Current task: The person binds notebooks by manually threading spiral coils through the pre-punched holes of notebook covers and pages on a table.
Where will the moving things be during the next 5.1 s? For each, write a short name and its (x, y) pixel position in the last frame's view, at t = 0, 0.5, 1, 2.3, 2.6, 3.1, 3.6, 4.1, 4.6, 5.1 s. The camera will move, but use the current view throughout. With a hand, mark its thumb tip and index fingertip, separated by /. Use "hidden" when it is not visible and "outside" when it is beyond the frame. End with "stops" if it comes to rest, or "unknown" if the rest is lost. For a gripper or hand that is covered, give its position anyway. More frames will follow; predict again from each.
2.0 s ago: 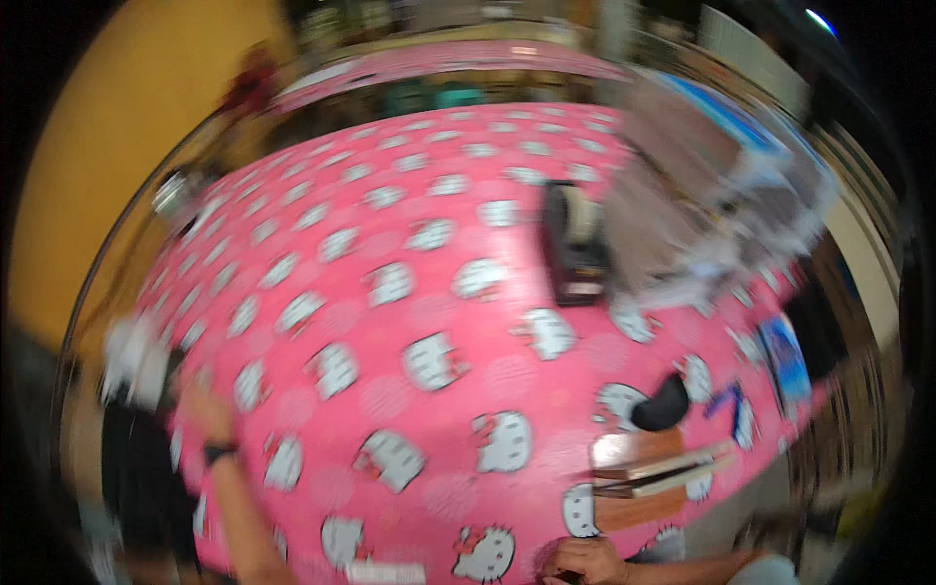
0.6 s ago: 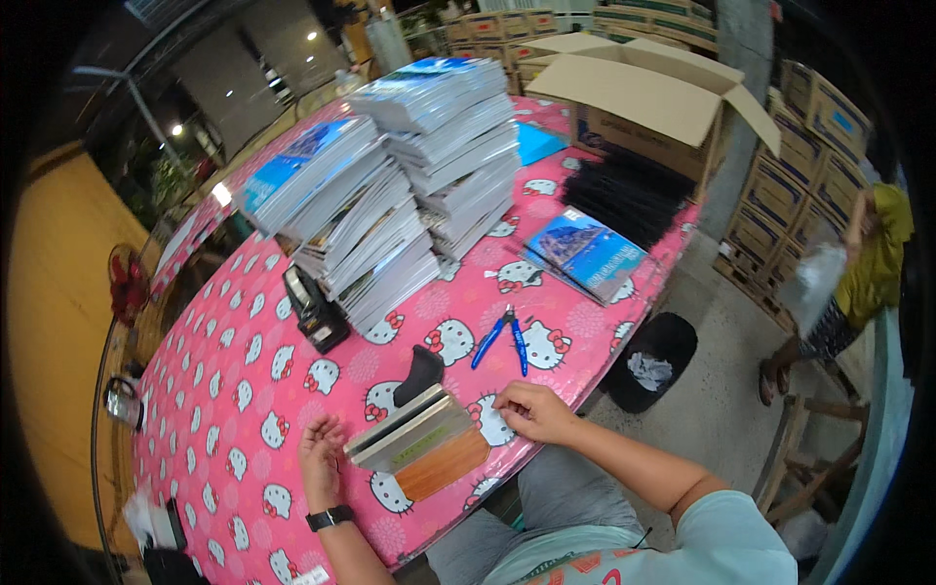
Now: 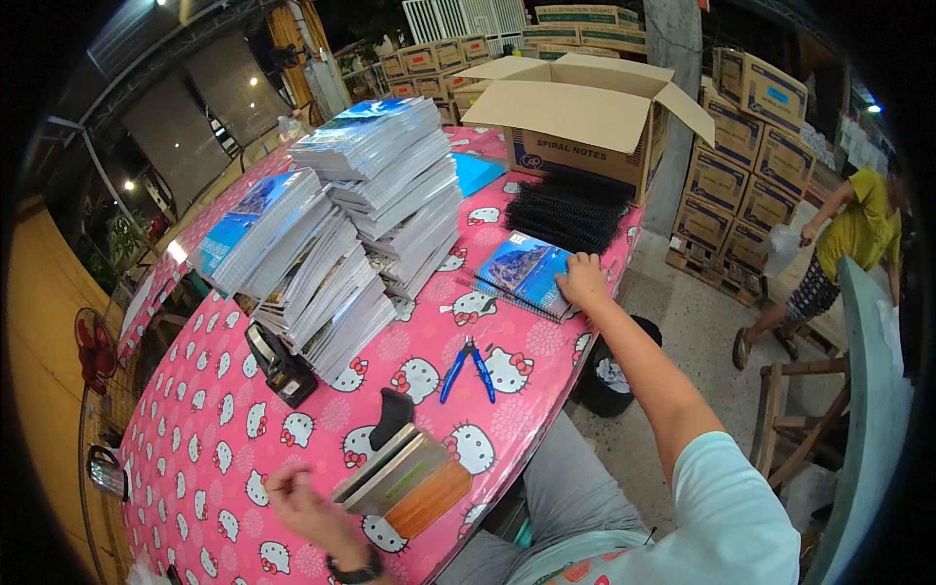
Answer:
small stack of blue spiral-bound notebooks: (526, 275) (517, 278) (536, 292) (278, 578) (270, 570) stops
blue scenic-cover notebook: (249, 216) (249, 216) (249, 216) (249, 216) (247, 215) (302, 451) (341, 446) (335, 453) (344, 487) (347, 490)
left hand: (299, 474)/(290, 465) (490, 282)/(486, 287) (519, 308)/(512, 289) (274, 580)/(270, 580) (259, 570)/(233, 570) (256, 507)/(253, 471) (296, 507)/(276, 488) (297, 510)/(275, 486) (273, 516)/(271, 502) (278, 526)/(291, 518)
right hand: (559, 277)/(567, 261) (553, 280)/(563, 260) (581, 282)/(574, 268) (377, 444)/(339, 418) (266, 237)/(243, 225) (346, 491)/(306, 487) (407, 428)/(401, 418) (403, 437)/(396, 426) (405, 367)/(398, 353) (541, 250)/(533, 225)

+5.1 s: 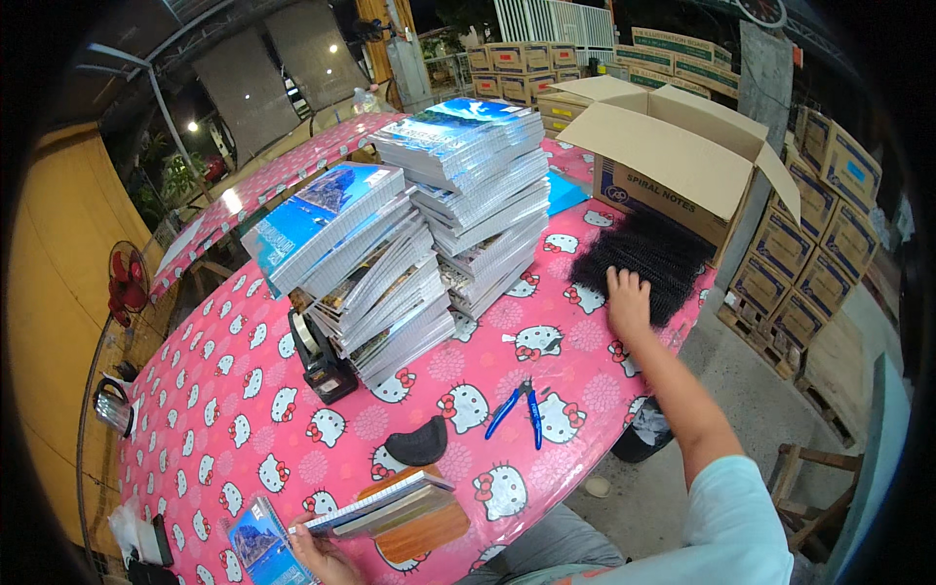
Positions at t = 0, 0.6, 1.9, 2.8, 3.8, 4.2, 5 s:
blue scenic-cover notebook: (373, 502) (377, 498) (380, 499) (355, 529) (357, 528) (344, 529) (347, 532)
curved black rubber pad: (418, 442) (418, 442) (418, 442) (418, 442) (418, 442) (418, 442) (448, 450)
blue-handled pliers: (519, 408) (519, 408) (519, 408) (519, 408) (519, 408) (518, 391) (525, 386)
black spiral coil: hidden (612, 304) (508, 405) (536, 509) (499, 509) (494, 517) (492, 521)
left hand: (294, 526)/(309, 520) (297, 511)/(313, 508) (300, 510)/(315, 503) (462, 515)/(415, 479) (452, 526)/(442, 513) (455, 527)/(452, 514) (444, 521)/(440, 508)
right hand: (617, 293)/(615, 266) (615, 289)/(617, 287) (505, 426)/(506, 415) (495, 493)/(480, 466) (468, 517)/(444, 485) (504, 401)/(501, 389) (456, 473)/(438, 427)

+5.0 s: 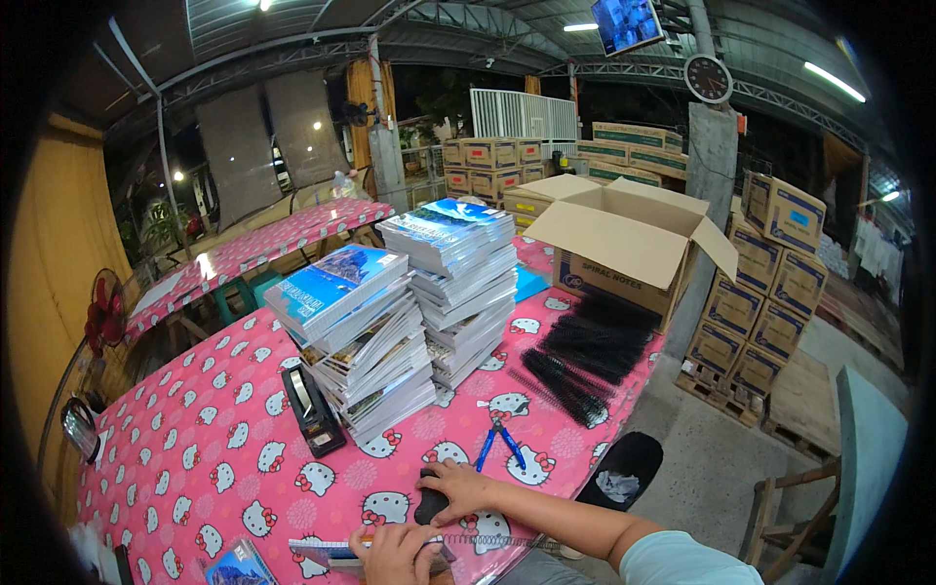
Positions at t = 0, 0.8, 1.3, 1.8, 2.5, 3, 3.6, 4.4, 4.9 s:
blue scenic-cover notebook: (351, 554) (351, 555) (363, 552) (375, 548) (362, 551) (360, 558) (371, 554) (368, 559) (345, 565)
curved black rubber pad: (431, 497) (467, 494) (441, 527) (434, 522) (400, 532) (369, 538) (366, 519) (357, 521) (357, 521)
black spiral coil: (483, 541) (491, 537) (482, 541) (464, 541) (428, 541) (400, 550) (406, 541) (396, 538) (368, 537)
left hand: (439, 543)/(434, 534) (427, 543)/(419, 534) (418, 553)/(404, 537) (416, 549)/(382, 520) (348, 549)/(282, 524) (315, 554)/(297, 537) (323, 550)/(301, 533) (339, 546)/(320, 527) (369, 545)/(351, 533)
right hand: (438, 522)/(419, 482) (498, 481)/(452, 491) (454, 520)/(430, 517) (443, 516)/(427, 512) (412, 525)/(398, 520) (390, 531)/(378, 524) (374, 513)/(367, 515) (407, 521)/(377, 492) (375, 551)/(358, 529)

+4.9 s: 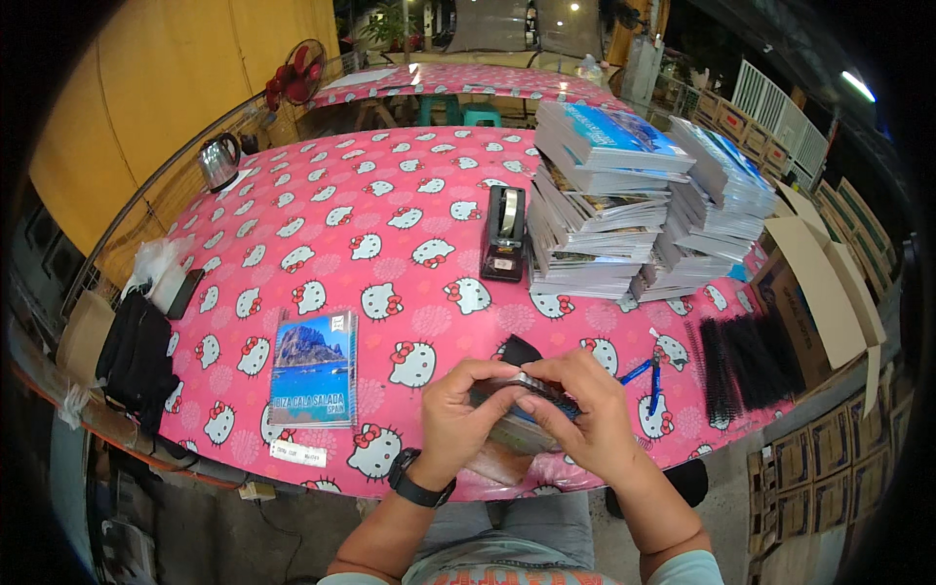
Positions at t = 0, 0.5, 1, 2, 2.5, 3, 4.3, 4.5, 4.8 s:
blue scenic-cover notebook: (526, 402) (522, 419) (479, 415) (314, 374) (306, 375) stops
blue scenic-cover notebook: (617, 132) (617, 132) (617, 132) (617, 132) (622, 134) (527, 332) (484, 400) (485, 397) (497, 398)
wooden binding stand: (505, 450) (505, 450) (505, 450) (486, 431) (527, 438) stops
black spiral coil: (538, 385) (544, 383) (510, 378) (359, 373) (353, 381) (346, 390) stops
black spiral coil: hidden hidden hidden hidden hidden hidden (697, 358) (696, 359) (677, 363)
left hand: (520, 391)/(514, 369) (533, 391)/(527, 372) (495, 383)/(492, 363) (370, 337)/(352, 309) (388, 321)/(355, 277) (477, 381)/(479, 343) (409, 345)/(416, 335) (402, 346)/(406, 327) (534, 411)/(540, 365)
right hand: (529, 402)/(536, 370) (537, 396)/(547, 378) (500, 394)/(511, 368) (539, 438)/(542, 394) (619, 163)/(617, 144) (587, 400)/(608, 354) (684, 361)/(697, 358) (692, 358)/(700, 353) (667, 351)/(668, 331)

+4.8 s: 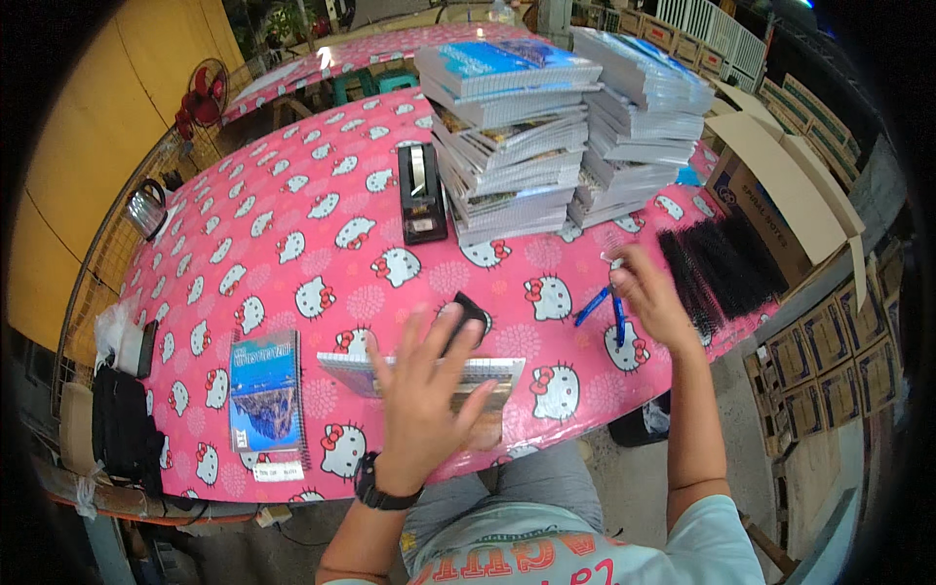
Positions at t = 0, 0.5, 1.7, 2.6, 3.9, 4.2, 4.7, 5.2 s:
blue scenic-cover notebook: (421, 374) (425, 370) (406, 371) (404, 378) (377, 389) (386, 377) (408, 379) (405, 380)
curved black rubber pad: (468, 314) (468, 314) (468, 314) (468, 314) (450, 330) (544, 355) (546, 337) (527, 352)
black spiral coil: (629, 285) (581, 358) (611, 324) (537, 382) (552, 393) (562, 389) (580, 375) (565, 366)
left hand: (468, 377)/(457, 328) (516, 376)/(501, 343) (459, 378)/(462, 340) (483, 386)/(475, 370) (503, 385)/(503, 362) (506, 377)/(502, 355) (462, 382)/(454, 367) (459, 383)/(441, 347)
right hand: (613, 274)/(611, 252) (603, 288)/(598, 279) (597, 308)/(593, 298) (527, 388)/(505, 369) (461, 345)/(455, 307) (577, 343)/(525, 345) (600, 341)/(526, 341) (524, 352)/(499, 341)

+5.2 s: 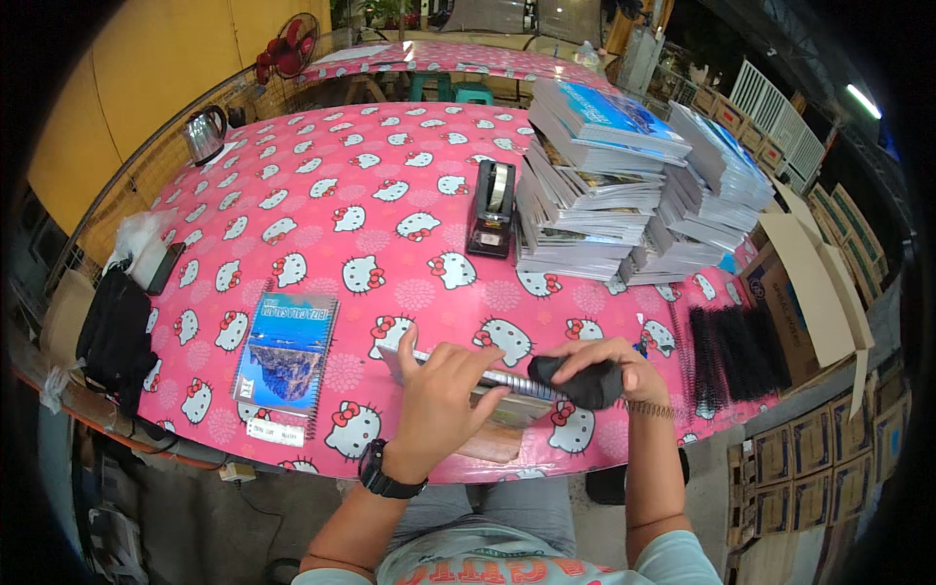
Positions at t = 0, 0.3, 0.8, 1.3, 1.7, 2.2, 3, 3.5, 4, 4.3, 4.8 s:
blue scenic-cover notebook: (475, 374) (477, 378) (489, 373) (496, 381) (520, 384) (518, 391) (509, 396) (254, 320) (273, 346) (287, 346) (287, 346)
blue scenic-cover notebook: (614, 114) (614, 114) (614, 114) (614, 114) (614, 114) (614, 114) (614, 114) (614, 114) (614, 114) (620, 119) (516, 309)
curved black rubber pad: (578, 380) (533, 359) (505, 349) (485, 337) (521, 338) (521, 338) (521, 338) (521, 338) (521, 338) (521, 338) hidden
black spiral coil: (607, 401) (577, 399) (527, 377) (511, 377) (523, 375) (534, 373) (521, 375) (300, 318) (313, 350) (348, 342) (348, 342)
left hand: (506, 393)/(503, 356) (494, 389)/(486, 336) (412, 354)/(402, 323) (413, 359)/(411, 332) (443, 360)/(445, 337) (504, 382)/(505, 362) (512, 375)/(506, 358) (213, 377)/(204, 366) (245, 364)/(222, 350) (378, 305)/(359, 269) (453, 363)/(447, 311)
right hand: (578, 378)/(551, 365) (559, 366)/(533, 352) (525, 345)/(509, 345) (522, 338)/(485, 342) (568, 352)/(568, 313) (526, 388)/(528, 358) (521, 390)/(529, 361) (578, 392)/(585, 353) (584, 241)/(590, 193) (616, 153)/(614, 137) (598, 355)/(611, 316)

